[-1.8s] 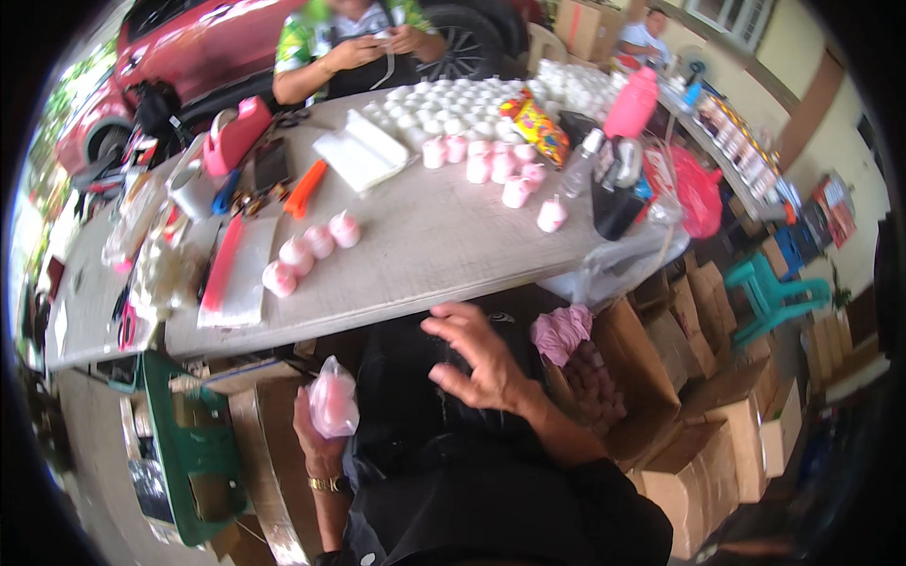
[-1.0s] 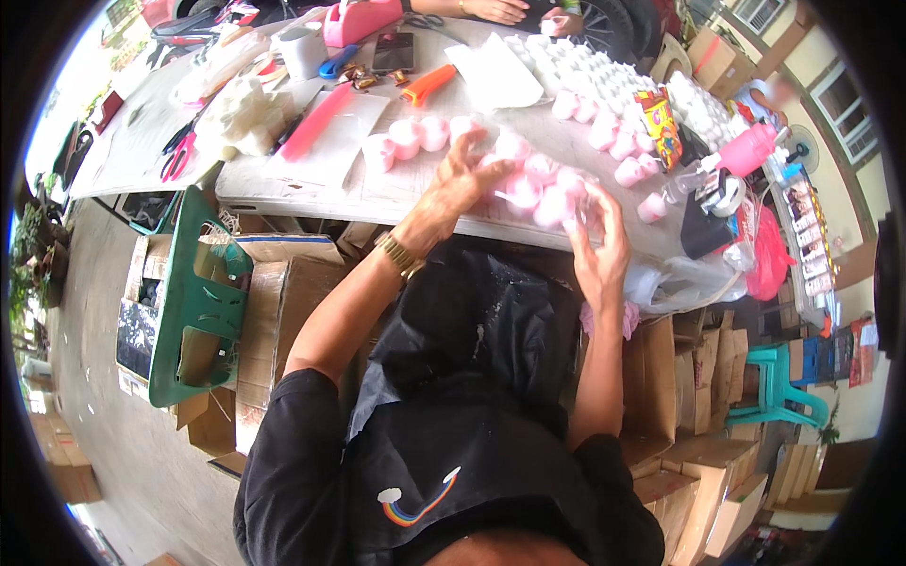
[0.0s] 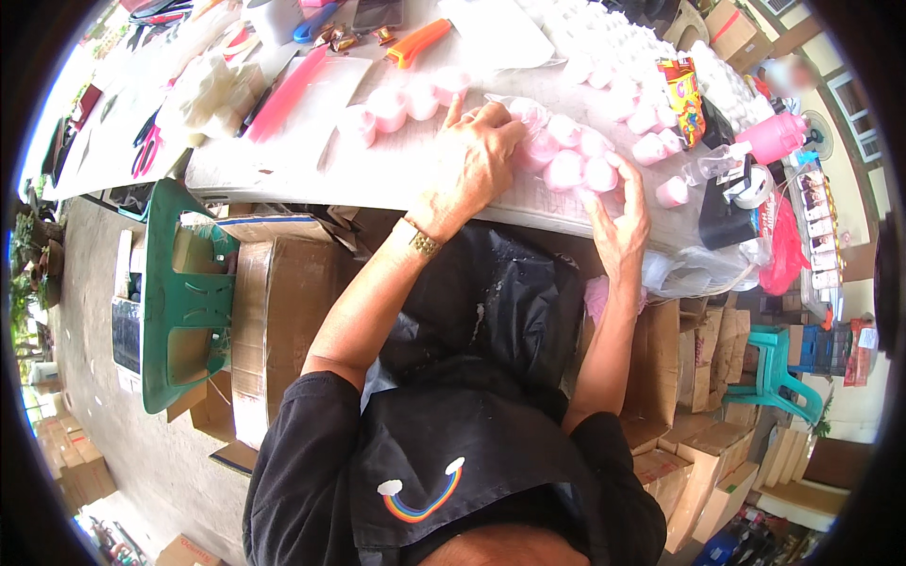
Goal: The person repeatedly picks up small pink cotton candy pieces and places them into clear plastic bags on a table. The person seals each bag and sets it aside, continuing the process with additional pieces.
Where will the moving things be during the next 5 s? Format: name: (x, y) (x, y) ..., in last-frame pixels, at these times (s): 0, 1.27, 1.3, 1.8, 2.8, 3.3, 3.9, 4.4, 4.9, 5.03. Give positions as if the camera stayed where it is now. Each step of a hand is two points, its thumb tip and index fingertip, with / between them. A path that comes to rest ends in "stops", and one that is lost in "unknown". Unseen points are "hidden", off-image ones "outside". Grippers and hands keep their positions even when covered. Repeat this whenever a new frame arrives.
clear plastic bag of pink pieces: (559, 150) (538, 133) (539, 131) (525, 119) (525, 125) (530, 125) stops
small pink cylindrical piece: hidden hidden hidden hidden (578, 134) (578, 134) (578, 134) (573, 134) (679, 200) (705, 224)
left hand: (503, 146)/(511, 143) (494, 145)/(513, 134) (489, 142)/(507, 130) (484, 124)/(494, 100) (495, 147)/(521, 122) (508, 156)/(530, 131) (516, 160)/(532, 140) (514, 160)/(530, 144) (493, 150)/(524, 128) (489, 152)/(522, 123)
right hand: (590, 189)/(610, 158) (576, 179)/(574, 144) (570, 178)/(570, 142) (544, 156)/(564, 134) (629, 191)/(647, 177) (643, 154)/(664, 147) (651, 172)/(661, 157) (548, 174)/(556, 133) (652, 207)/(690, 195) (688, 223)/(716, 219)

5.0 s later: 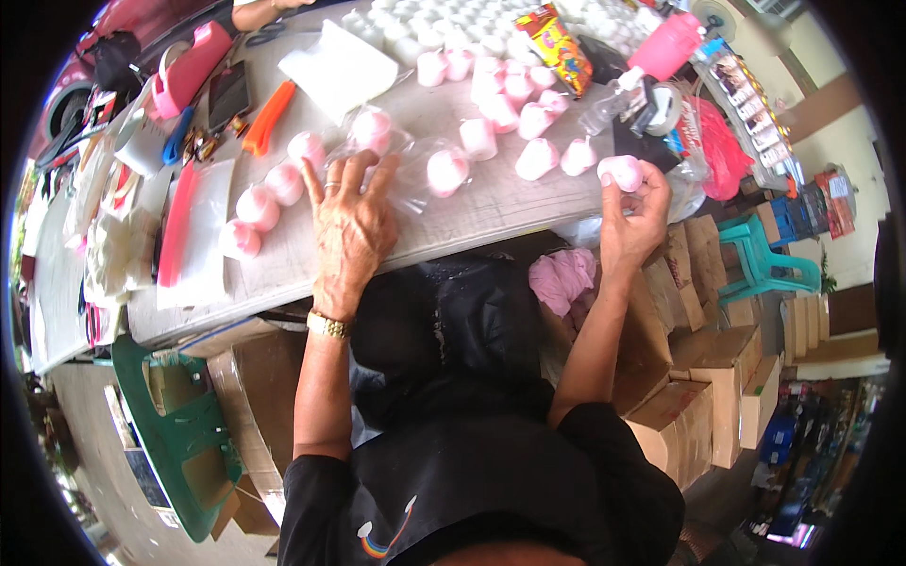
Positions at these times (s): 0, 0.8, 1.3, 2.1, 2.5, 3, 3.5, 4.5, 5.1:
clear plastic bag of pink pieces: (405, 154) (403, 156) (398, 161) (390, 163) (385, 164) (378, 150) (378, 163) (395, 163) (384, 155)
small pink cylindrical piece: (537, 158) (537, 156) (429, 223) (380, 197) (374, 194) (379, 208) (384, 221) (408, 231) (401, 207)
left hand: (371, 200)/(390, 158) (411, 200)/(421, 157) (405, 227)/(402, 188) (412, 224)/(408, 198) (395, 227)/(393, 197) (363, 200)/(356, 170) (369, 204)/(366, 178) (377, 240)/(383, 188) (410, 237)/(389, 180)
right hand: (602, 179)/(631, 162) (524, 167)/(540, 137) (443, 242)/(445, 219) (423, 222)/(424, 214) (405, 215)/(395, 180) (362, 215)/(380, 189) (380, 242)/(393, 204) (397, 236)/(428, 211) (418, 222)/(412, 184)

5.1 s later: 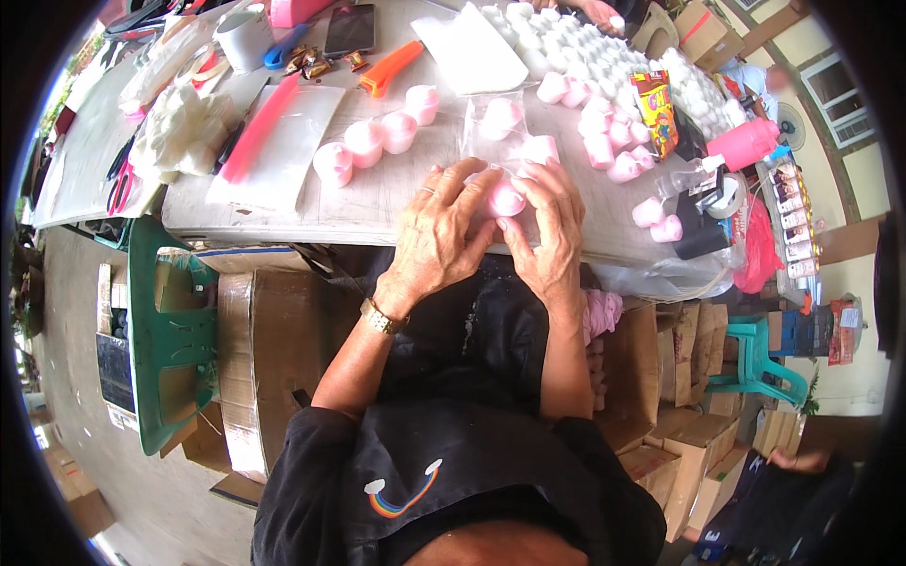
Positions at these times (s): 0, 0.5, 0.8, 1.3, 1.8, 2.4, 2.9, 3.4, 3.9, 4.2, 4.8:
clear plastic bag of pink pieces: (500, 146) (506, 150) (513, 152) (510, 153) (504, 147) (498, 142) (501, 150) (498, 143) (486, 158) (488, 148) (502, 151)
small pink cylindrical piece: (539, 150) (539, 150) (539, 150) (539, 150) (539, 150) (546, 147) (519, 219) (529, 164) hidden hidden hidden
small pink cylindrical piece: (507, 197) (516, 208) (541, 223) (535, 217) (515, 178) (501, 169) hidden hidden hidden hidden hidden
small pink cylindrical piece: (422, 103) (422, 103) (422, 103) (422, 103) (422, 103) (422, 103) (422, 103) (422, 103) (427, 108) (519, 121) (515, 211)
left hand: (492, 228)/(497, 169) (491, 225)/(503, 170) (494, 223)/(504, 153) (490, 196)/(496, 172) (493, 201)/(499, 184) (491, 212)/(488, 158) (492, 198)/(502, 160) (487, 213)/(506, 175) (491, 209)/(491, 162) (495, 217)/(495, 170) (495, 207)/(496, 165)
right hand: (504, 217)/(518, 181) (504, 223)/(527, 203) (535, 235)/(559, 227) (520, 227)/(540, 221) (511, 195)/(531, 176) (550, 159)/(554, 129) (516, 234)/(543, 216) (524, 189)/(536, 173) (437, 105)/(415, 86) (502, 125)/(504, 96) (516, 228)/(537, 202)

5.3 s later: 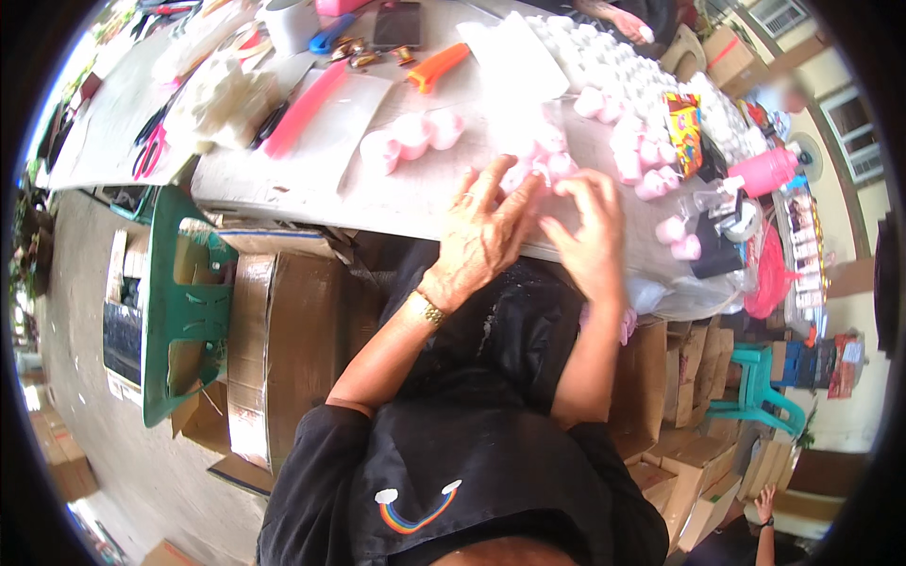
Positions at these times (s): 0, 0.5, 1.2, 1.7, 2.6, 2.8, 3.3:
clear plastic bag of pink pieces: (535, 153) (550, 148) (537, 157) (538, 159) (531, 155) (532, 162) (513, 153)
small pink cylindrical piece: (442, 129) (445, 131) (549, 208) (551, 201) hidden hidden hidden
left hand: (524, 215)/(538, 175) (518, 214)/(521, 187) (527, 203)/(539, 160) (534, 202)/(546, 170) (527, 210)/(538, 170) (501, 207)/(512, 155) (492, 181)/(495, 137)
right hand: (547, 216)/(563, 190) (454, 138)/(445, 107) (554, 227)/(568, 208) (550, 215)/(560, 201) (550, 194)/(564, 200) (542, 209)/(556, 214) (498, 198)/(525, 199)

